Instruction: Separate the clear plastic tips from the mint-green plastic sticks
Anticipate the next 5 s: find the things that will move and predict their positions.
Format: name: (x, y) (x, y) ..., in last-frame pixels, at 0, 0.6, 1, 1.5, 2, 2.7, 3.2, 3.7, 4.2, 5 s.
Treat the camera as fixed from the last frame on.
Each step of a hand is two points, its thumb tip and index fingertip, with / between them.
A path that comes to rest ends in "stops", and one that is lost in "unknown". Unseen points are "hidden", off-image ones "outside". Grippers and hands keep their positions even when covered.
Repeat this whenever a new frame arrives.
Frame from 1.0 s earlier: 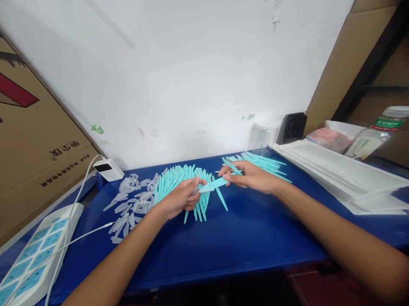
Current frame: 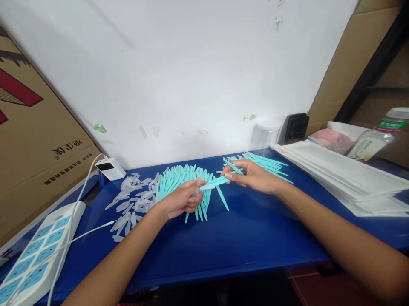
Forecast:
small bunch of mint-green sticks: (222, 180) (222, 180) (218, 187) (216, 192) (217, 191) (254, 155) (252, 157) hidden hidden hidden
mint-green plastic stick: hidden hidden hidden hidden hidden hidden hidden (228, 170) (219, 183) (219, 193)
handful of clear plastic tips: (197, 190) (197, 191) hidden hidden hidden (191, 186) (188, 188) (194, 194) hidden hidden
left hand: (202, 179)/(206, 187) (203, 180)/(207, 188) (207, 182)/(214, 190) (211, 184)/(217, 190) (212, 183)/(217, 189) (200, 176)/(204, 181) (197, 183)/(202, 175) (203, 178)/(211, 181) (205, 180)/(211, 185) (212, 185)/(219, 191)
right hand: (226, 175)/(223, 177) (227, 176)/(224, 178) (223, 181)/(219, 184) (220, 188)/(219, 191) (221, 189)/(219, 189) (248, 158)/(248, 160) (247, 157)/(248, 160) (229, 166)/(238, 180) (225, 185)/(220, 184) (221, 198)/(217, 195)

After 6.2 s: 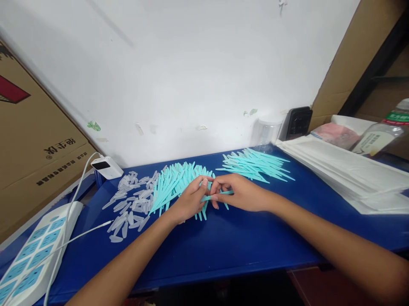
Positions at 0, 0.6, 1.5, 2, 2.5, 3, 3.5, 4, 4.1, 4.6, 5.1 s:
mint-green plastic stick: (218, 196) (245, 182) (263, 203) (263, 203) (263, 203) (263, 203) (263, 203) (263, 203) (263, 203) (263, 203) (251, 196)
mint-green plastic stick: (226, 205) (226, 205) (227, 183) (226, 175) (221, 180) (217, 188) (211, 193) (211, 192) (214, 189) (253, 157) hidden
left hand: (211, 179)/(216, 185) (198, 172)/(205, 181) (200, 174)/(207, 181) (200, 174)/(206, 182) (201, 175)/(209, 184) (205, 178)/(212, 189) (205, 177)/(211, 188) (205, 176)/(212, 187) (205, 175)/(213, 187) (201, 177)/(208, 186) (200, 181)/(207, 184)
right hand: (213, 198)/(214, 201) (236, 165)/(239, 168) (230, 186)/(235, 189) (229, 170)/(230, 174) (223, 176)/(226, 180) (218, 185)/(219, 188) (210, 191)/(215, 195) (210, 192)/(216, 195) (216, 187)/(221, 192) (247, 156)/(247, 158) (253, 167)/(246, 167)

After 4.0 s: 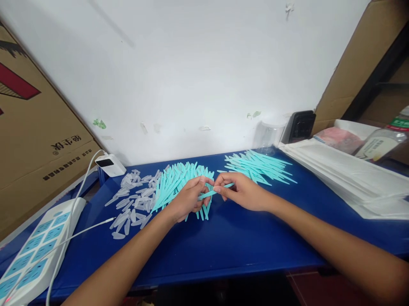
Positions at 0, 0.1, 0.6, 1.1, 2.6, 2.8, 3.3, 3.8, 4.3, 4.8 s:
mint-green plastic stick: (269, 202) (269, 202) (269, 202) (257, 195) hidden hidden hidden hidden hidden hidden
mint-green plastic stick: (216, 190) (220, 187) (256, 157) hidden hidden hidden hidden hidden hidden hidden
mint-green plastic stick: hidden hidden hidden hidden (209, 202) (214, 204) (220, 205) (230, 206) stops
mint-green plastic stick: hidden hidden hidden hidden hidden (213, 180) (216, 182) (226, 187) (226, 192) (225, 175)
handful of clear plastic tips: hidden hidden (195, 189) (193, 194) hidden hidden hidden hidden hidden (200, 175)
left hand: (209, 176)/(215, 186) (209, 175)/(215, 186) (205, 177)/(211, 185) (203, 181)/(210, 183) (204, 173)/(206, 178) (202, 170)/(204, 178) (202, 173)/(205, 177) (203, 174)/(205, 179) (206, 174)/(206, 177) (200, 171)/(201, 172)
right hand: (214, 191)/(219, 195) (219, 186)/(224, 191) (250, 157)/(250, 159) (256, 168)/(249, 169) (217, 197)/(207, 193) (218, 192)/(218, 194) (221, 189)/(227, 189) (227, 193)/(237, 197) (230, 200)/(234, 200) (229, 176)/(233, 183)

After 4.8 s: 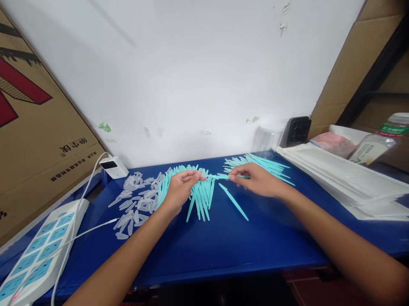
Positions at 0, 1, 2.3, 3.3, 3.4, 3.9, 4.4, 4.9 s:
mint-green plastic stick: (233, 201) (233, 201) (233, 201) (229, 195) (230, 194) (218, 185) (219, 192) (220, 187)
handful of clear plastic tips: (201, 177) (204, 177) (206, 178) (192, 185) (195, 187) (194, 188) (195, 188) hidden
left hand: (202, 173)/(203, 174) (205, 174)/(206, 176) (209, 176)/(208, 179) (194, 179)/(200, 173) (196, 179)/(202, 174) (199, 175)/(206, 178) (200, 175)/(205, 178) (206, 180)/(209, 181)
right hand: (230, 178)/(234, 185) (234, 175)/(234, 181) (228, 176)/(227, 181) (231, 197)/(236, 198) (232, 196)/(237, 197) (220, 186)/(216, 187) (218, 193)/(212, 194) (220, 188)/(214, 189)

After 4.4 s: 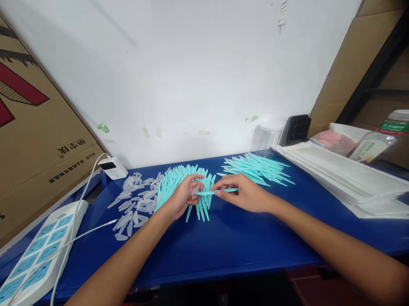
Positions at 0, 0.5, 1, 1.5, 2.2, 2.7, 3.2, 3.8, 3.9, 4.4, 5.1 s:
mint-green plastic stick: (217, 192) (218, 187) (219, 184) (219, 183) (221, 184) (226, 172) hidden hidden hidden hidden hidden
left hand: (199, 175)/(204, 178) (205, 180)/(208, 181) (201, 177)/(203, 183) (198, 171)/(195, 182) (207, 177)/(213, 179) (199, 175)/(201, 170) (201, 179)/(201, 170) (199, 174)/(198, 170) (198, 175)/(196, 170) (201, 175)/(203, 172) (204, 174)/(205, 177)
right hand: (217, 193)/(211, 194) (219, 188)/(213, 189) (220, 185)/(214, 186) (221, 185)/(214, 183) (219, 184)/(213, 184) (226, 172)/(222, 172) (226, 177)/(221, 178) (214, 197)/(207, 192) (214, 196)/(210, 194) (214, 196)/(209, 196) (219, 192)/(225, 188)

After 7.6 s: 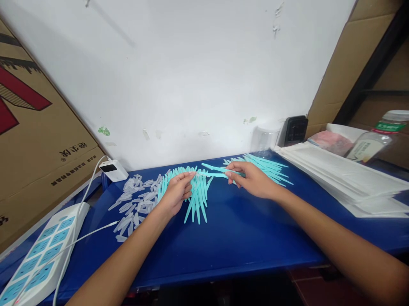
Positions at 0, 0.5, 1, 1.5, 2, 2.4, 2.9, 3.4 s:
pair of mint-green sticks: (222, 172) (219, 175) (216, 180) (234, 157) (250, 155) hidden hidden hidden
mint-green plastic stick: hidden hidden hidden hidden hidden (223, 170) (220, 180) (216, 187)
left hand: (197, 173)/(193, 178) (201, 175)/(198, 179) (203, 176)/(198, 182) (199, 180)/(200, 174) (205, 178)/(207, 174) (199, 173)/(203, 177) (201, 174)/(203, 177) (203, 177)/(204, 179)
right hand: (226, 173)/(229, 179) (223, 175)/(225, 180) (218, 181)/(219, 185) (236, 159)/(236, 163) (254, 157)/(253, 157) (227, 172)/(226, 177) (223, 181)/(217, 180) (220, 186)/(215, 187)

